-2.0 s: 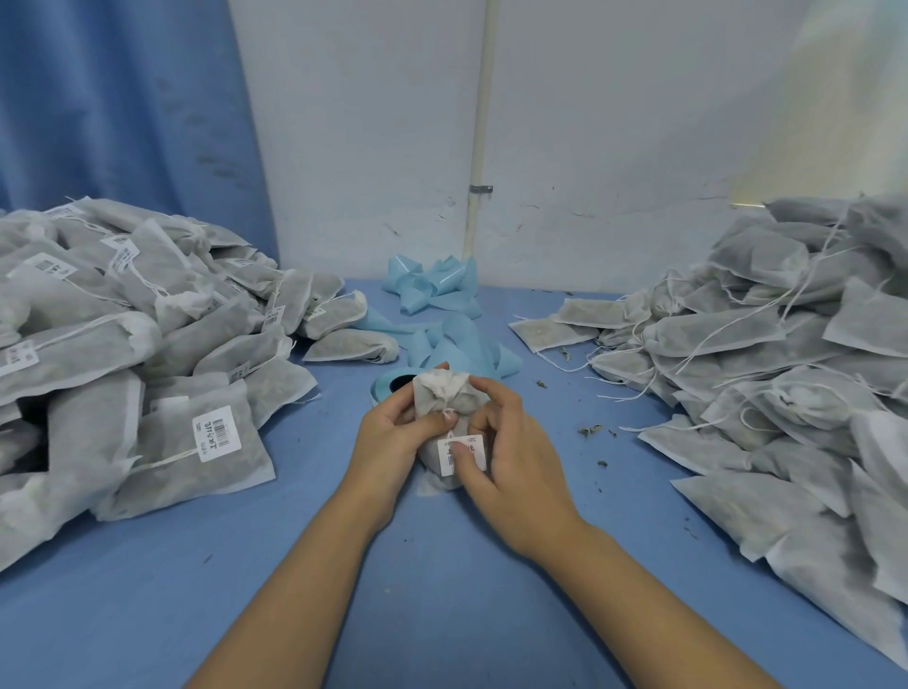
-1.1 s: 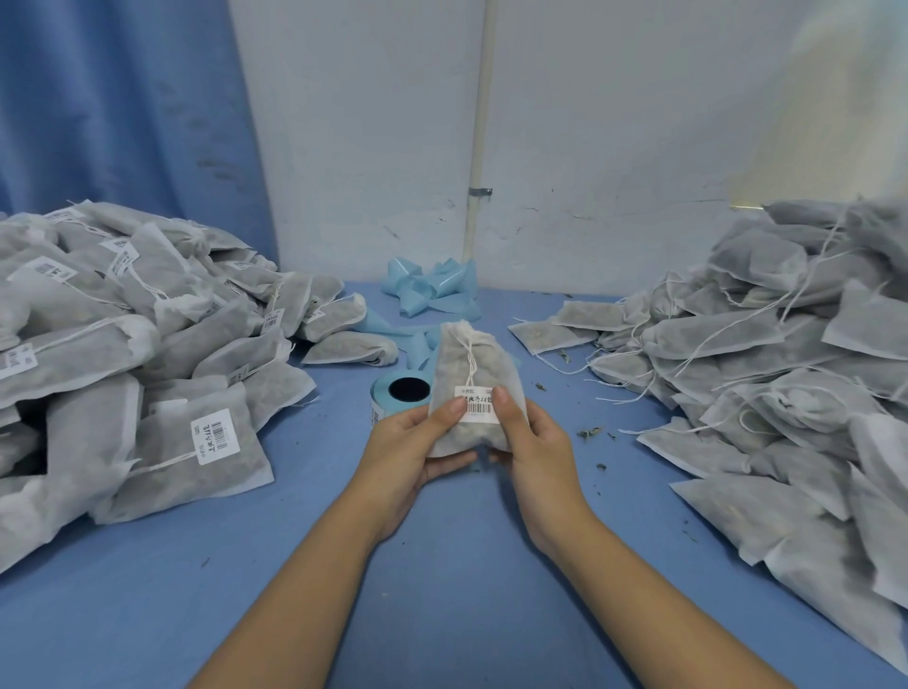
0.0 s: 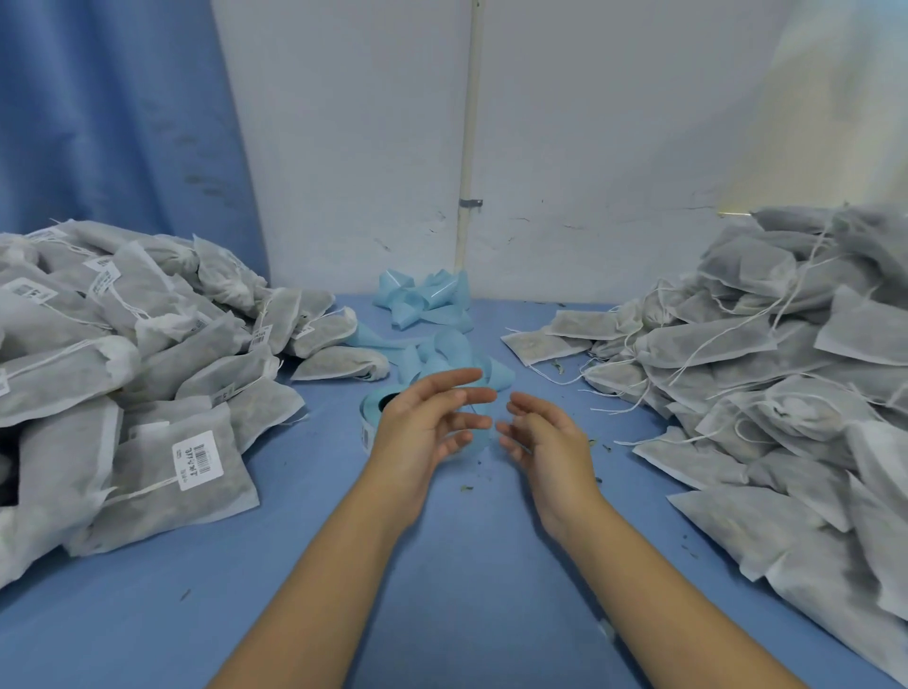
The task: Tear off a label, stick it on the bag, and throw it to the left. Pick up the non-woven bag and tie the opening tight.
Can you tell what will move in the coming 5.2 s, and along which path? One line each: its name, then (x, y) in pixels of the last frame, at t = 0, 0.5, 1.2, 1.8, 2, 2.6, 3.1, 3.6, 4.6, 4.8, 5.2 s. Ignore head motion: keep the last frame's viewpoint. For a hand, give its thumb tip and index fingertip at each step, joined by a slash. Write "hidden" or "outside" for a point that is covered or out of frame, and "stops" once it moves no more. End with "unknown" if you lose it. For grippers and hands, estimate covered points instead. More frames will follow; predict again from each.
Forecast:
white non-woven drawstring bag: hidden hidden (629, 389) (546, 431) (536, 417) (521, 408) (518, 404) (518, 398) (522, 407) (520, 407) (525, 418)
left hand: (463, 395)/(480, 373) (497, 365)/(517, 349) (513, 457)/(538, 458) (491, 435)/(504, 432) (487, 443)/(498, 437) (494, 460)/(512, 428) (495, 442)/(499, 449) (515, 446)/(529, 443) (522, 451)/(542, 433) (524, 455)/(538, 452) (488, 420)/(499, 435)
right hand: (512, 420)/(505, 399) (555, 387)/(551, 382) (550, 395)/(539, 394) (507, 447)/(499, 477) (508, 435)/(489, 451) (501, 440)/(494, 440) (530, 426)/(519, 431) (531, 432)/(526, 449) (539, 433)/(531, 411) (541, 431)/(541, 415) (516, 435)/(515, 425)

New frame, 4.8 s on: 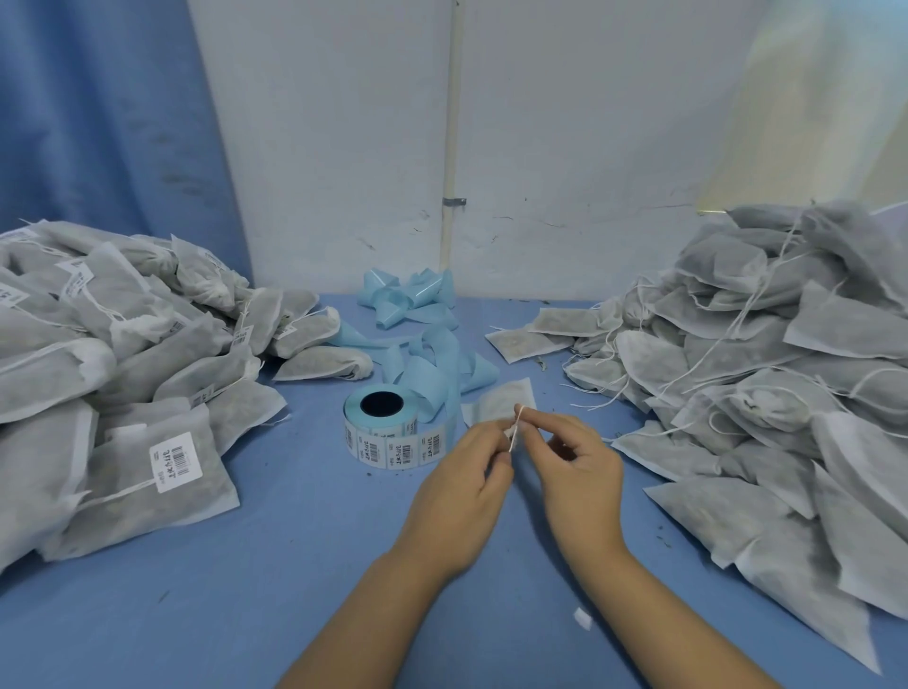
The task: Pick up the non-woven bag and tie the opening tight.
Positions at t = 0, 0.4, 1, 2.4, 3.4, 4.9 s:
white non-woven drawstring bag: (499, 403) (503, 414) (511, 414) (508, 415) (470, 412) (391, 481)
left hand: (504, 451)/(518, 447) (468, 417)/(478, 432) (480, 425)/(491, 428) (481, 466)/(505, 422) (415, 423)/(436, 371) (384, 471)/(408, 411)
right hand: (520, 427)/(519, 411) (495, 432)/(494, 422) (488, 443)/(492, 443) (540, 417)/(534, 420) (498, 434)/(513, 436) (451, 431)/(443, 438)

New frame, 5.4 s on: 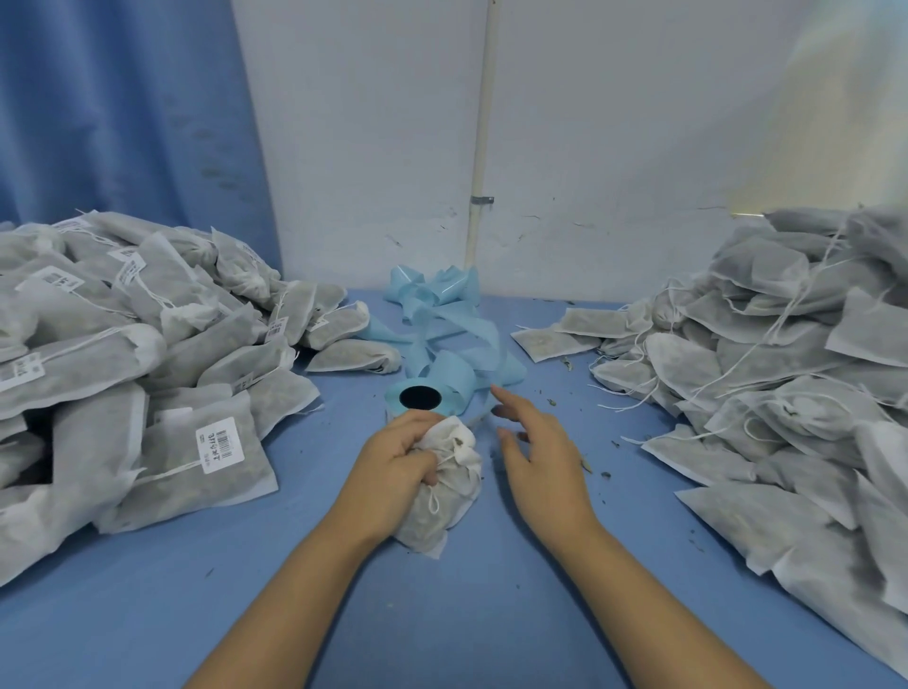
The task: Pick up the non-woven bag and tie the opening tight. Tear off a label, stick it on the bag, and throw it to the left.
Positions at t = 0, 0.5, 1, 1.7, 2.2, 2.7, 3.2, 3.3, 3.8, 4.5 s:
white non-woven drawstring bag: (441, 483) (447, 487) (432, 443) (427, 432) (468, 406) (473, 405) (263, 301) stops
white barcode label: hidden (481, 433) (522, 402) (450, 466) (486, 431) (485, 428) hidden hidden hidden hidden
left hand: (434, 476)/(465, 442) (443, 483)/(474, 448) (431, 442)/(433, 389) (439, 430)/(430, 385) (484, 423)/(469, 400) (475, 425)/(480, 433) (408, 375)/(404, 345) (428, 387)/(439, 361) (502, 380)/(526, 367) (525, 411)/(553, 397)
right hand: (503, 427)/(486, 387) (493, 426)/(489, 417) (537, 414)/(533, 399) (424, 463)/(450, 382) (464, 420)/(474, 420) (495, 404)/(486, 425) (494, 413)/(476, 427) (492, 420)/(476, 430) (591, 388)/(610, 364) (616, 380)/(605, 366)

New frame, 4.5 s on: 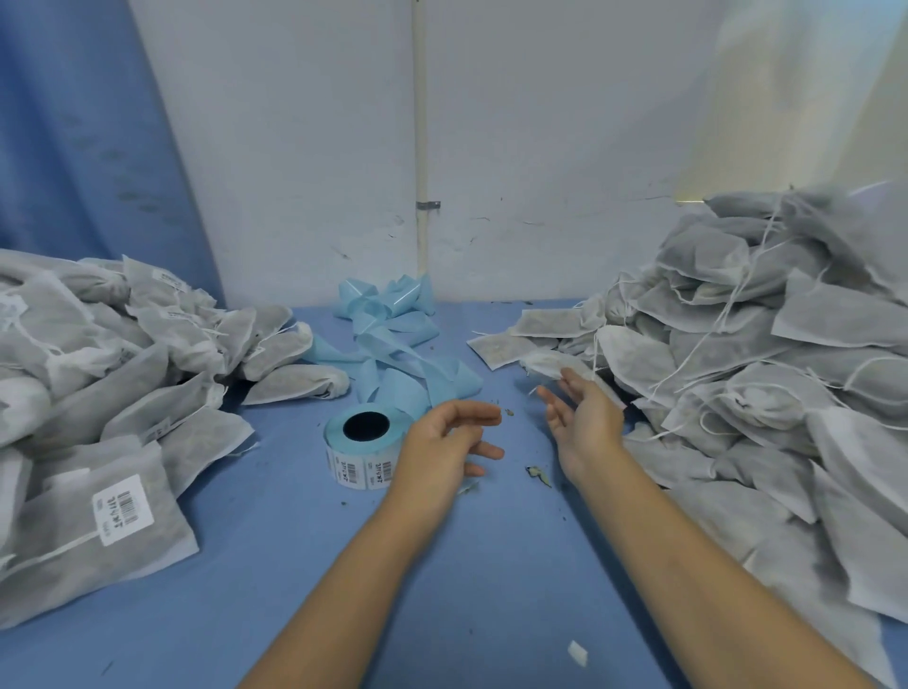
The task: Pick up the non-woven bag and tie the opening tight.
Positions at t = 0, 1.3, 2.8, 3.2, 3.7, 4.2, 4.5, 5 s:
white non-woven drawstring bag: (567, 372) (456, 409) (478, 437) (459, 412) (478, 438) (473, 446) (472, 448) (477, 457)
left hand: (474, 430)/(500, 413) (444, 468)/(462, 454) (443, 457)/(449, 454) (444, 457)/(467, 448) (465, 463)/(475, 472) (425, 442)/(437, 458) (419, 439)/(434, 453) (454, 458)/(461, 471)
right hand: (571, 384)/(560, 370) (457, 459)/(447, 479) (486, 443)/(493, 466) (473, 478)/(457, 434) (475, 450)/(466, 437) (446, 458)/(438, 463) (450, 460)/(441, 456) (473, 441)/(472, 441)

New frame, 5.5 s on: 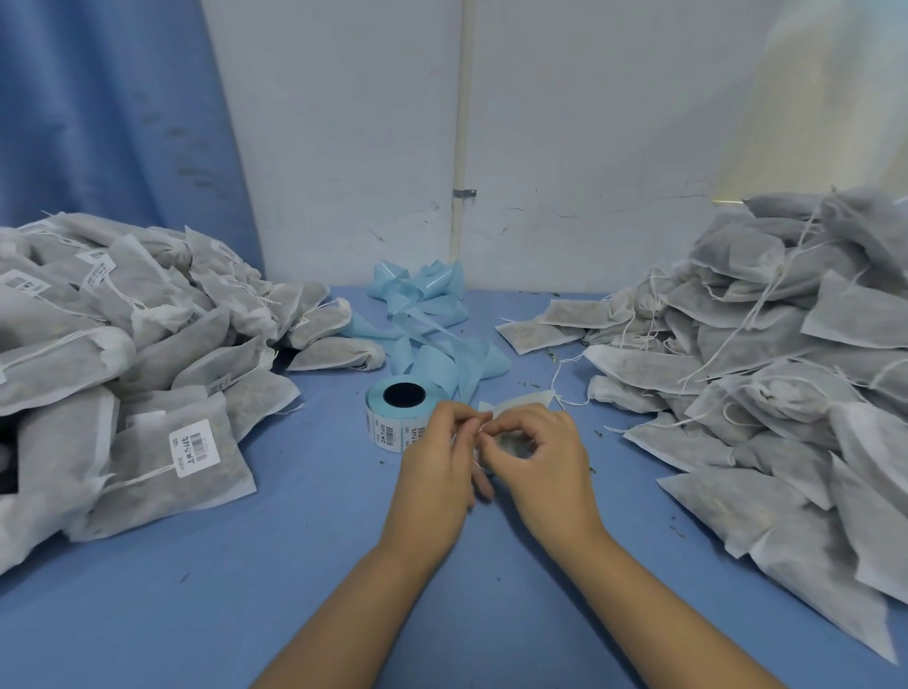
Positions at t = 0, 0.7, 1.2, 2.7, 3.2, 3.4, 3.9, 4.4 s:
white non-woven drawstring bag: (514, 409) (496, 406) (491, 412) (471, 414) (474, 409) (462, 406) (447, 404) (402, 466)
left hand: (472, 418)/(485, 428) (481, 420)/(495, 430) (479, 421)/(490, 427) (421, 414)/(436, 369) (466, 398)/(440, 364) (462, 390)/(410, 372) (441, 398)/(406, 383) (384, 440)/(411, 405)
right hand: (476, 437)/(477, 440) (488, 432)/(495, 433) (514, 412)/(514, 417) (488, 423)/(495, 422) (494, 421)/(508, 425) (488, 419)/(504, 423) (470, 432)/(486, 409) (473, 448)/(458, 396)

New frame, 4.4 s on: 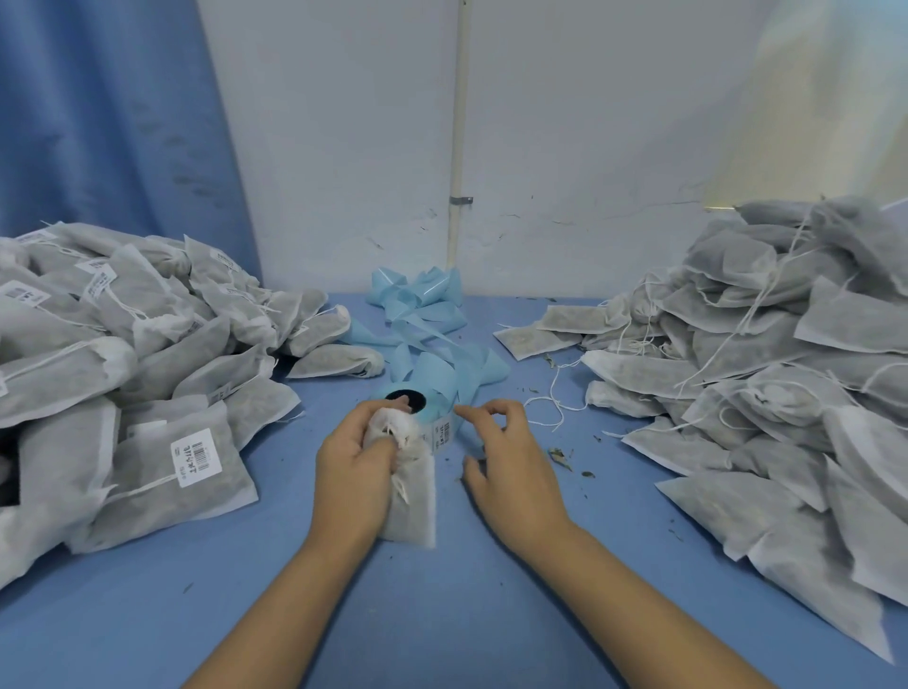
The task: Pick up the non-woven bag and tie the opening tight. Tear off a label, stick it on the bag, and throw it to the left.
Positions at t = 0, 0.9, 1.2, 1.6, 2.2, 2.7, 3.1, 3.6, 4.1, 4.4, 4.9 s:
white non-woven drawstring bag: (404, 473) (426, 487) (430, 494) (427, 498) (424, 452) (405, 435) (414, 428) (450, 400) (438, 398) (260, 262) (252, 277)
white barcode label: hidden (467, 426) (468, 431) (479, 417) (496, 397) (428, 472) (440, 456) (461, 430) (451, 419) hidden hidden
label roll with blue backing strip: (409, 406) (392, 410) (392, 412) (393, 413) (369, 410) stops
left hand: (386, 447)/(412, 412) (415, 449)/(438, 440) (420, 461)/(454, 441) (423, 467)/(463, 439) (409, 448)/(407, 373) (412, 444)/(399, 383) (427, 422)/(402, 371) (446, 418)/(454, 418) (429, 411)/(438, 426) (356, 358)/(338, 337) (426, 386)/(441, 371)
right hand: (474, 454)/(459, 402) (492, 411)/(487, 415) (483, 431)/(476, 384) (455, 438)/(456, 419) (508, 419)/(498, 409) (444, 454)/(423, 398) (411, 453)/(443, 379) (442, 412)/(438, 420) (463, 407)/(454, 417) (461, 415)/(454, 424) (519, 403)/(526, 376)

